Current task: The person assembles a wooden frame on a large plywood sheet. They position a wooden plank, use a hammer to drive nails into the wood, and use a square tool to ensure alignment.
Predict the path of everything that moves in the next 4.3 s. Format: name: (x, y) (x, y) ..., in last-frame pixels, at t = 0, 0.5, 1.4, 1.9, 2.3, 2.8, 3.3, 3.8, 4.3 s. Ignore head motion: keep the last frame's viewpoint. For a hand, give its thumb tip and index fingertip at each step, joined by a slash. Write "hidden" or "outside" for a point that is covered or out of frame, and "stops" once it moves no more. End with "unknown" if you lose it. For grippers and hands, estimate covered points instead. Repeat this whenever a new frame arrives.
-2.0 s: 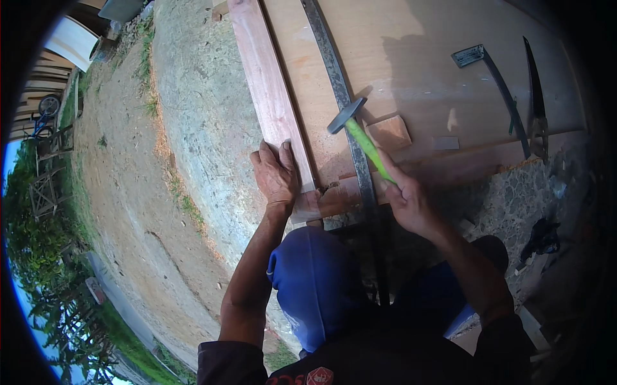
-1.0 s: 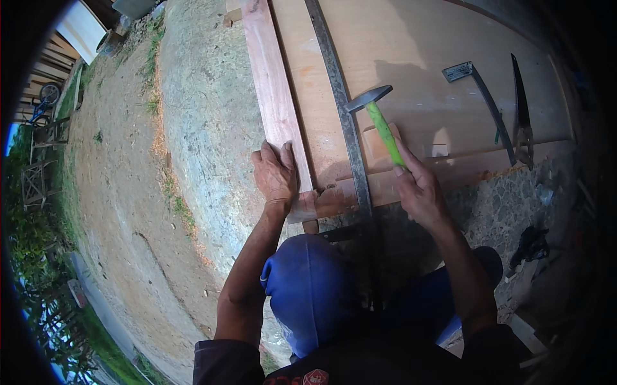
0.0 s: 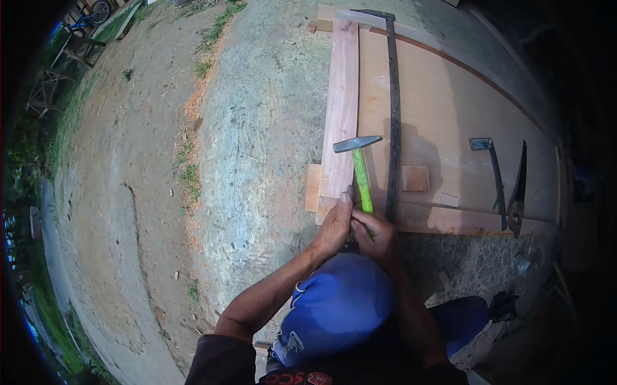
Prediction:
hammer with green handle: (361, 170) (354, 172) (370, 157) (367, 163) (358, 180) (354, 172) (354, 181) (360, 155) (350, 176)
small metal nail: hidden hidden (343, 190) (329, 181) (332, 180) stops
left hand: (346, 195)/(350, 186) (344, 194)/(354, 195) (338, 193)/(343, 191) (330, 182)/(334, 184) stops
right hand: (354, 223)/(353, 213) (354, 218)/(355, 213) (350, 196)/(350, 196) (372, 204)/(375, 183) (382, 216)/(377, 187) (390, 210)/(378, 176) (387, 217)/(375, 185) (390, 205)/(379, 173) (387, 207)/(372, 175)

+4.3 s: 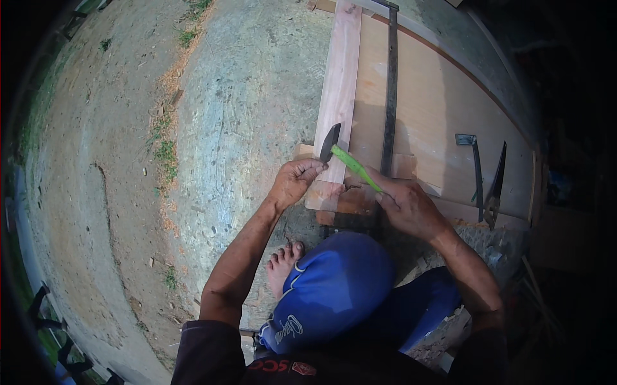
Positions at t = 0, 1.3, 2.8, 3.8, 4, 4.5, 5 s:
hammer with green handle: (349, 162) (350, 164) (353, 148) (346, 165) (399, 69) (348, 167) (432, 79)
left hand: (320, 169)/(326, 169) (323, 171)/(311, 161) (318, 166)/(306, 153) (308, 194)/(301, 174) (303, 190)/(303, 173) (294, 186)/(301, 170) (290, 184)/(300, 170)
right hand: (384, 195)/(372, 163) (385, 188)/(372, 157) (386, 177)/(369, 152) (387, 161)/(375, 128) (392, 167)/(378, 135) (387, 172)/(375, 140) (383, 183)/(370, 154)

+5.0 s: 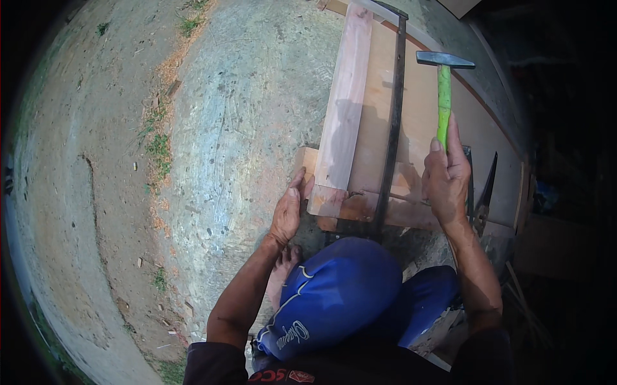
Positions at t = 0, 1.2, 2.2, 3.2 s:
hammer with green handle: (444, 94) (428, 109) (348, 193) (425, 216)
left hand: (291, 188)/(299, 172) (287, 188)/(297, 172) (289, 183)/(297, 168) (394, 179)/(387, 148)
right hand: (388, 191)/(377, 162) (401, 186)/(404, 152) (381, 219)/(377, 189) (438, 244)/(438, 227)

